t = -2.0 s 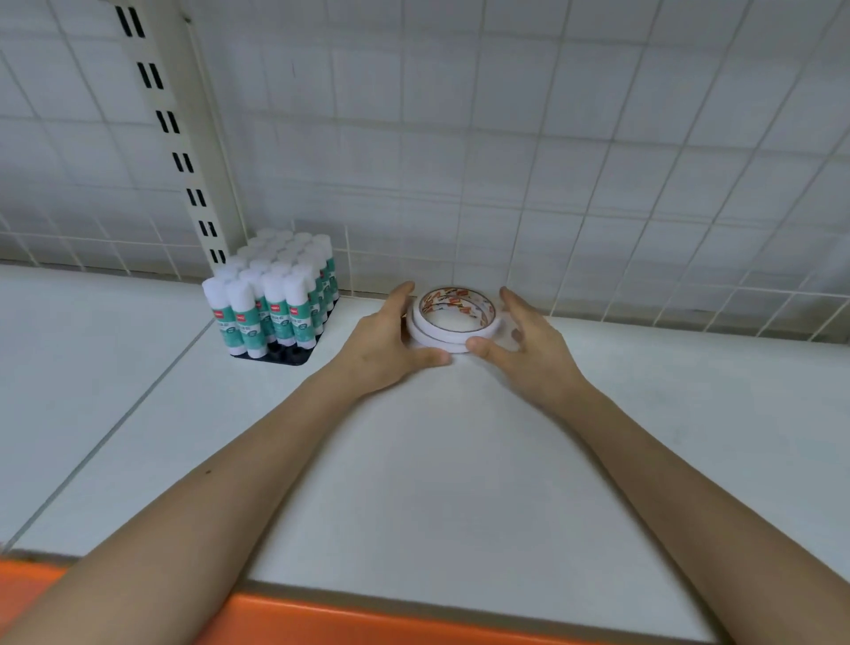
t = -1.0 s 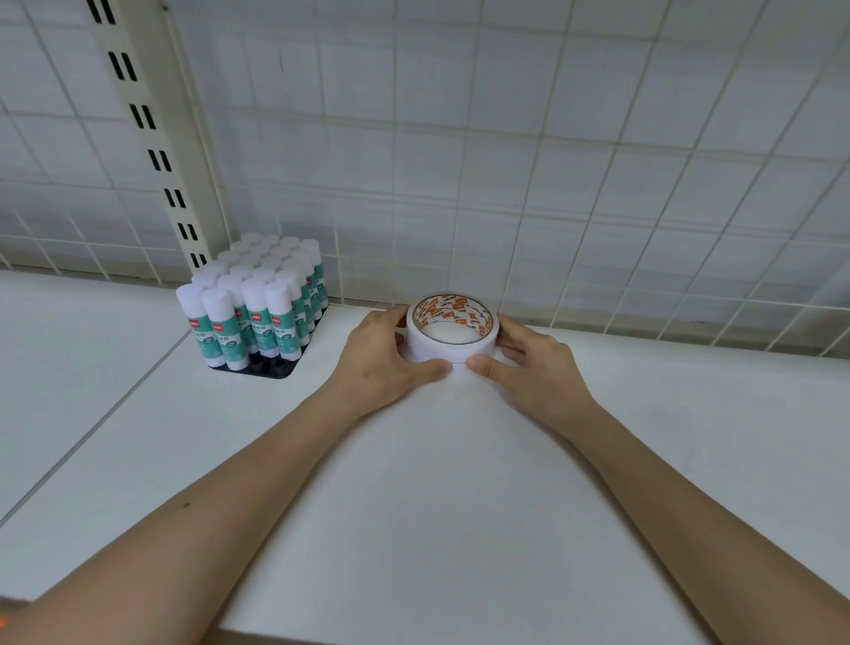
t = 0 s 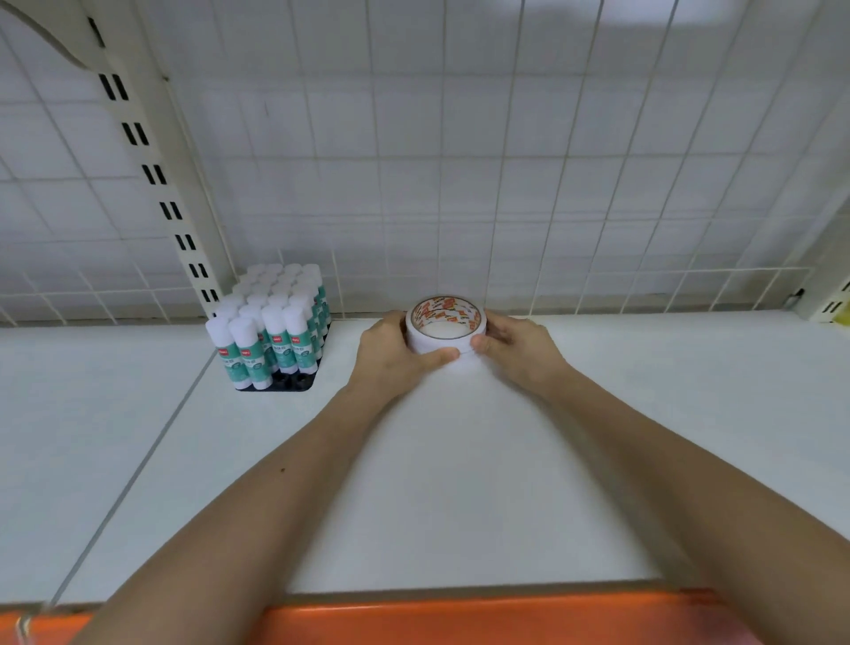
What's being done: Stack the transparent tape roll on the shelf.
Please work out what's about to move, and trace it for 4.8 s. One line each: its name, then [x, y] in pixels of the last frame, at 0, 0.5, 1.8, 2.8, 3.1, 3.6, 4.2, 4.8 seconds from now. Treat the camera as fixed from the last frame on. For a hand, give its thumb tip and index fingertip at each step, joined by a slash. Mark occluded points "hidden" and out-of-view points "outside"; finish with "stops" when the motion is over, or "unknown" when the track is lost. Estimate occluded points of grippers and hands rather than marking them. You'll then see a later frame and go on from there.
white tape roll: hidden hidden outside outside [778, 430] [559, 385] [452, 313] [448, 328]
white tape roll: hidden hidden outside outside outside [654, 363] [532, 299] [450, 307]
left hand: [455, 350]/[422, 321] [534, 345]/[510, 298] outside outside [750, 456]/[747, 439] [558, 416]/[532, 402] [428, 344]/[434, 339] [446, 344]/[408, 300]
right hand: [470, 339]/[463, 321] [620, 365]/[607, 334] outside outside outside [677, 376]/[656, 381] [557, 312]/[553, 318] [468, 324]/[453, 309]

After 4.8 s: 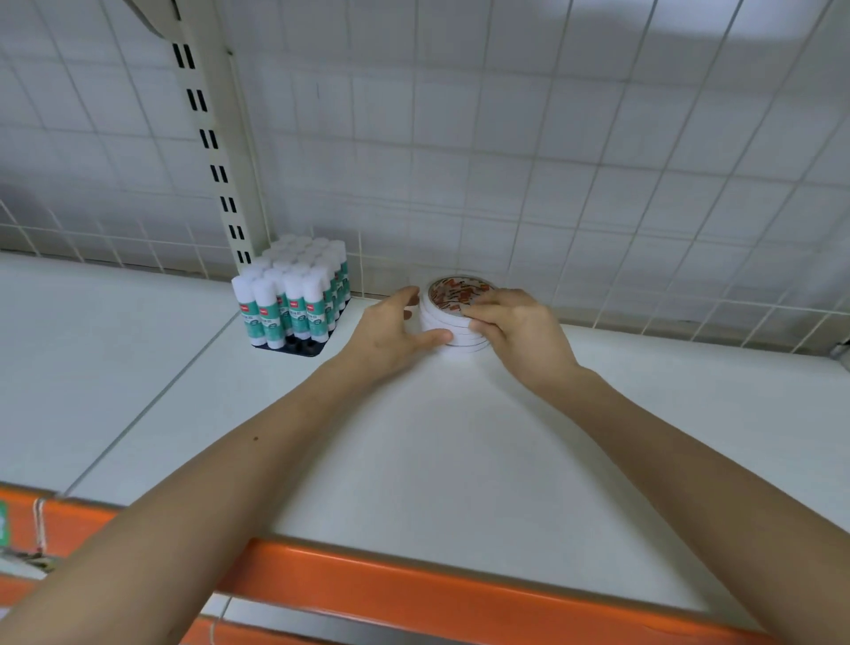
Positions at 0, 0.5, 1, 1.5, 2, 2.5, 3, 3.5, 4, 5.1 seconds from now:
left hand: [451, 334]/[423, 288] [452, 321]/[435, 288] [455, 323]/[436, 292] [459, 325]/[432, 298] [449, 313]/[423, 259] [693, 394]/[667, 337] outside outside outside outside
right hand: [476, 318]/[464, 302] [477, 327]/[485, 292] [478, 324]/[479, 298] [483, 323]/[483, 300] [503, 342]/[517, 312] [747, 424]/[740, 378] outside outside outside outside

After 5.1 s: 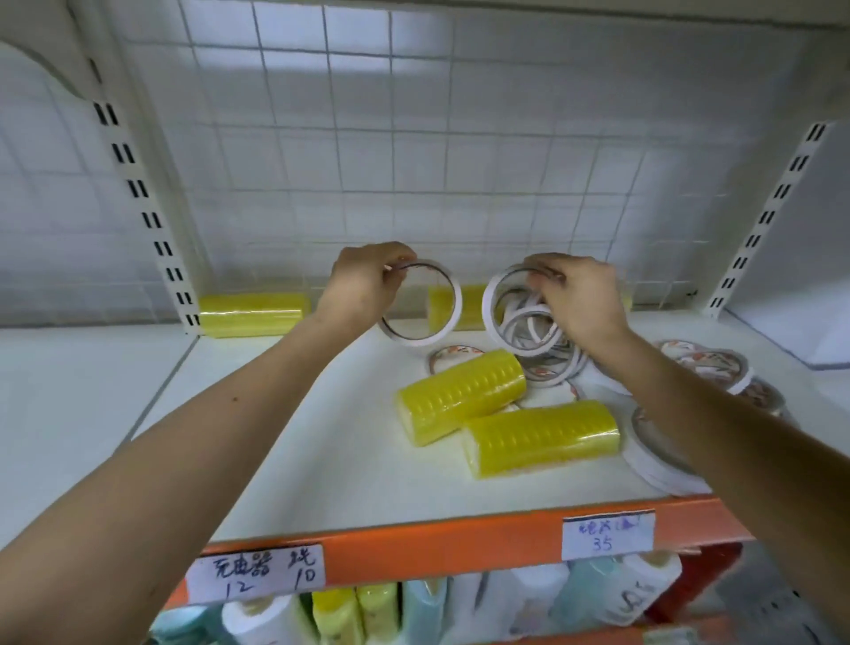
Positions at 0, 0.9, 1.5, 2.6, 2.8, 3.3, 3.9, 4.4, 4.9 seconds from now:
white tape roll: [420, 303] outside outside outside outside outside outside outside outside
white tape roll: [523, 311] outside outside outside outside outside outside outside outside
left hand: [397, 266]/[409, 257] outside outside outside outside outside outside outside outside
right hand: [527, 272]/[526, 262] outside outside outside outside outside outside outside outside

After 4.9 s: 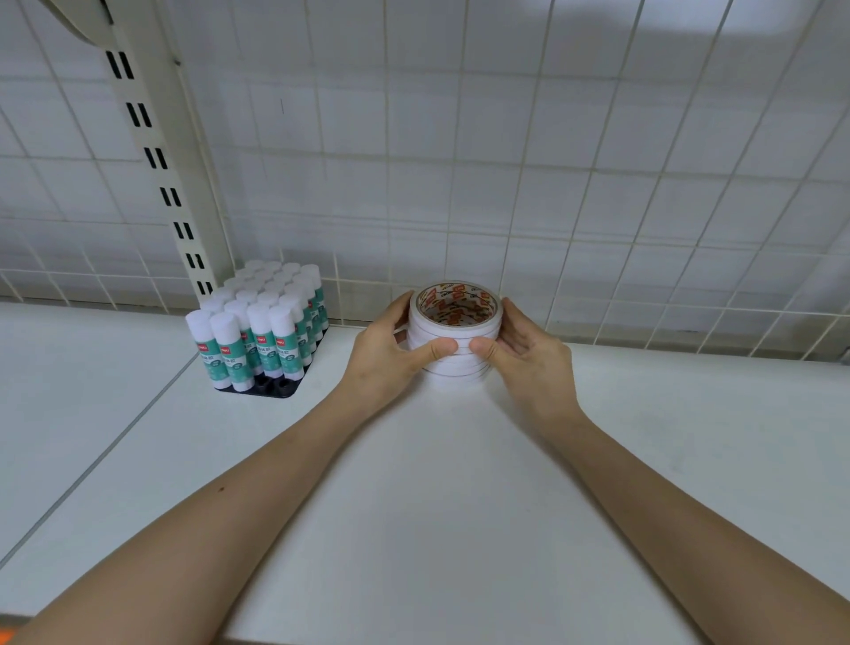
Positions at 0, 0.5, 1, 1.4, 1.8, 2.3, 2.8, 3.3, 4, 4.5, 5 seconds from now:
white tape roll: [454, 323] [454, 324] [454, 326] [453, 327] [452, 327] [449, 326] [450, 326] [471, 332] hidden hidden hidden
left hand: [463, 347]/[438, 296] [453, 339]/[436, 297] [460, 340]/[439, 301] [458, 345]/[438, 303] [458, 363]/[435, 306] [455, 358]/[433, 303] [456, 343]/[432, 300] [486, 387]/[424, 341] outside outside outside
right hand: [472, 348]/[485, 311] [470, 345]/[474, 315] [474, 340]/[489, 300] [471, 339]/[485, 303] [470, 344]/[481, 306] [462, 350]/[485, 303] [472, 338]/[484, 306] [552, 381]/[553, 334] outside outside outside

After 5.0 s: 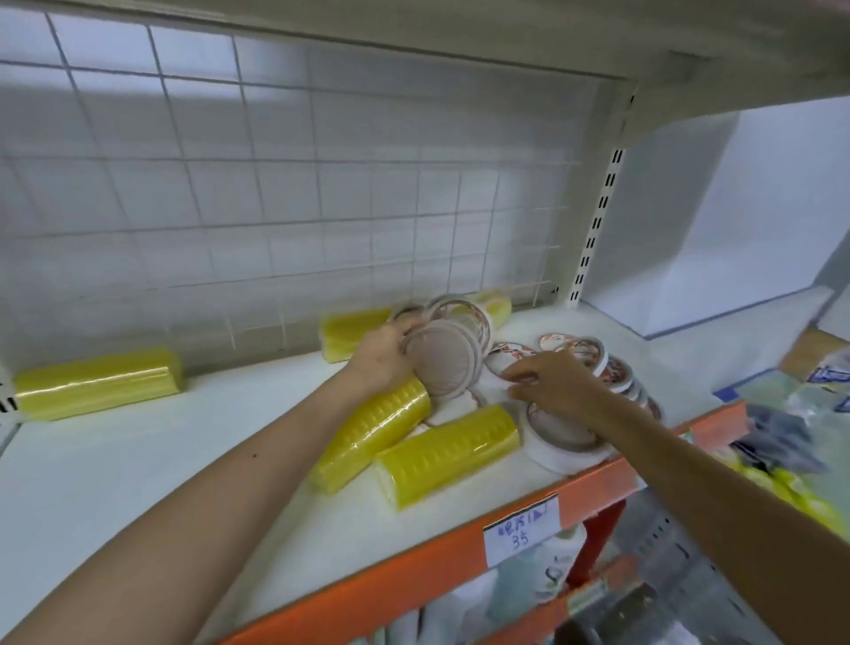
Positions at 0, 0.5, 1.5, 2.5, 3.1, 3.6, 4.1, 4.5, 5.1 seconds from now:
white tape roll: [441, 358] [441, 347] outside outside outside outside outside outside outside
white tape roll: [510, 359] [517, 357] outside outside outside outside outside outside outside
left hand: [427, 347]/[428, 316] [415, 322]/[423, 311] outside unknown
right hand: [508, 389]/[504, 375] [534, 361]/[520, 363] outside outside unknown

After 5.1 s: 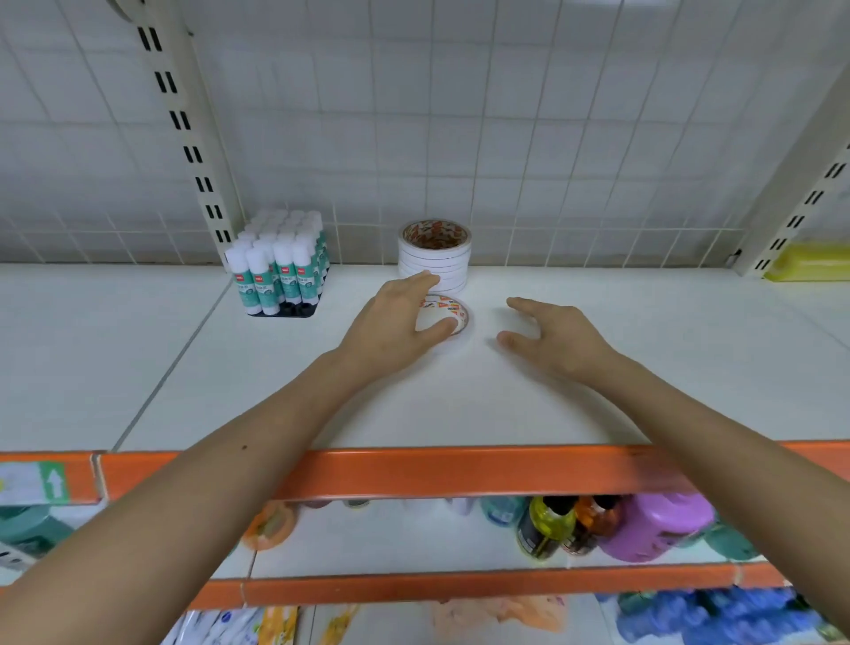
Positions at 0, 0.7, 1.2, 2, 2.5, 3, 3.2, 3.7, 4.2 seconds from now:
white tape roll: hidden hidden outside outside outside outside outside outside [822, 392]
thin white tape roll: hidden hidden hidden outside outside outside outside outside [705, 340]
left hand: [454, 318]/[438, 271] outside outside outside outside outside outside outside [676, 365]/[703, 399]
right hand: [496, 330]/[505, 290] outside outside outside outside outside outside outside [744, 320]/[758, 333]

